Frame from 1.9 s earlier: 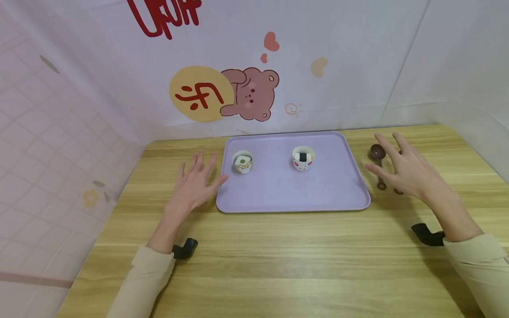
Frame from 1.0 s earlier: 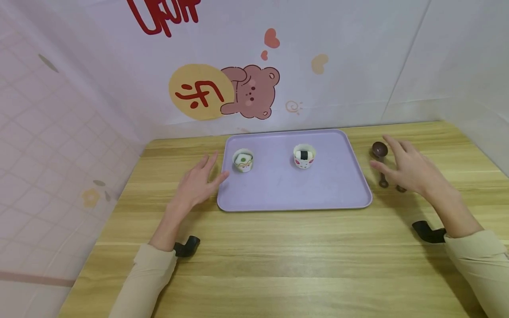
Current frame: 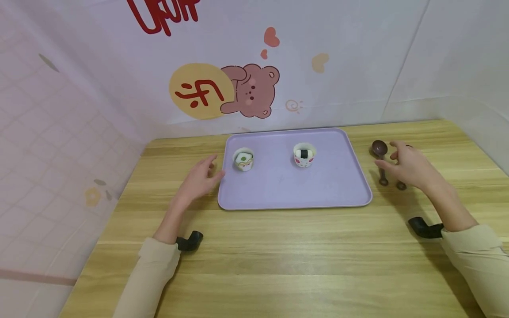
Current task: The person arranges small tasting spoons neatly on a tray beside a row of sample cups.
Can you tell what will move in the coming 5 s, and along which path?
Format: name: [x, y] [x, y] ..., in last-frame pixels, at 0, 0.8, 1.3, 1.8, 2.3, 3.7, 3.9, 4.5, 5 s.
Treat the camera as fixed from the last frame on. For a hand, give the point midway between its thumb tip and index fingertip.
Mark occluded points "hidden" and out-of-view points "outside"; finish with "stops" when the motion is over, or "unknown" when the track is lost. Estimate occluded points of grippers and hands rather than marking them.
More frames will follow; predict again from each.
dark brown measuring spoon: [381, 163] [381, 163] [381, 163] [382, 162] [381, 163] [379, 154] [377, 153] [373, 150] [364, 149]
right hand: [387, 151] [388, 157] [387, 161] [387, 166] [386, 167] [381, 159] [379, 158] [374, 155] [365, 154]

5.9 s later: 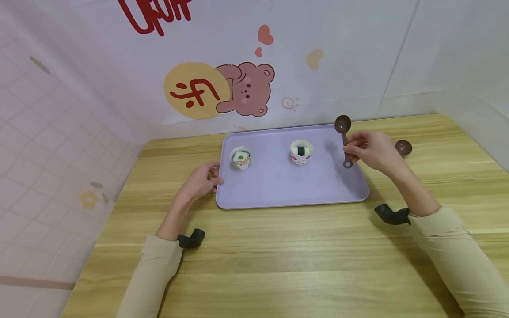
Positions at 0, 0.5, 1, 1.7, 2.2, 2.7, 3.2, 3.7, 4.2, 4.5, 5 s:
dark brown measuring spoon: [345, 141] [338, 140] [328, 138] [315, 138] [309, 137] [302, 137] [295, 138] [288, 141] [284, 143] [281, 144] [277, 145]
right hand: [347, 147] [341, 145] [331, 145] [318, 143] [311, 143] [304, 142] [297, 144] [291, 146] [286, 148] [283, 149] [279, 149]

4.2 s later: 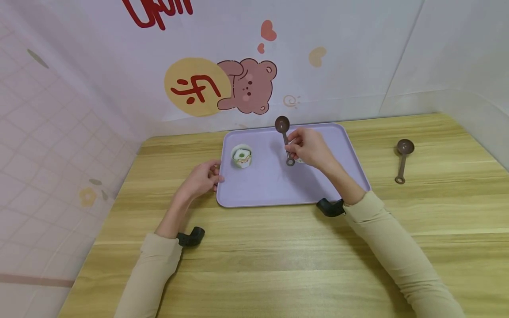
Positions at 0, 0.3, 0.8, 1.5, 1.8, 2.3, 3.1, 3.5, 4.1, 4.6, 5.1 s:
dark brown measuring spoon: [285, 140] [283, 141] [279, 143] [275, 149] [274, 151] [273, 155] [271, 158] stops
right hand: [288, 146] [285, 147] [280, 147] [276, 153] [275, 155] [275, 159] [272, 161] stops

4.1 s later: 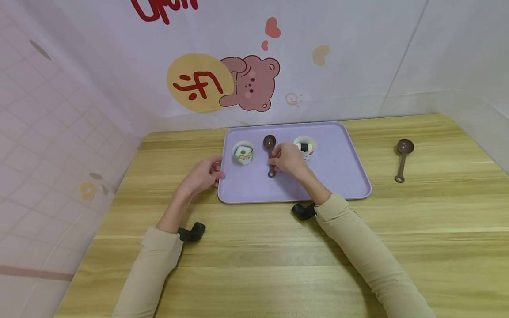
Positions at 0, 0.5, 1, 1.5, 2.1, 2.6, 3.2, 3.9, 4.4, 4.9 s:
right hand: [271, 160] [272, 160] [273, 160] [275, 160] [278, 154] [279, 151] [284, 151] [298, 148] [304, 149] [311, 150]

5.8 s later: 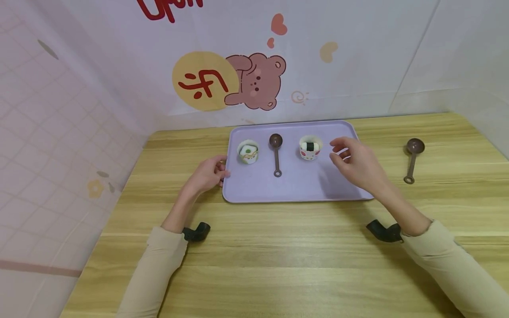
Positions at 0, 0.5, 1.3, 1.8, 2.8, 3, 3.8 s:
right hand: [333, 150] [341, 149] [358, 150] [370, 149] [394, 148] [400, 147] [417, 152]

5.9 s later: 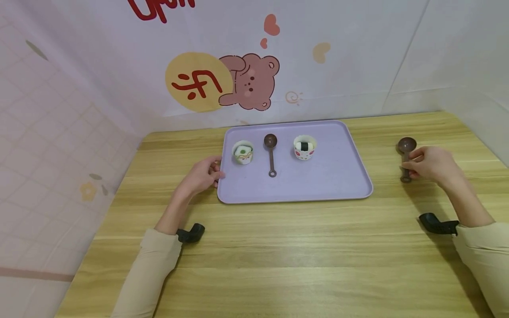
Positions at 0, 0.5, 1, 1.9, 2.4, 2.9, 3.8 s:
dark brown measuring spoon: [406, 159] [406, 157] [402, 152] [395, 145] [387, 142] [376, 142] [360, 143]
right hand: [412, 161] [411, 160] [407, 154] [398, 147] [390, 145] [379, 145] [362, 146]

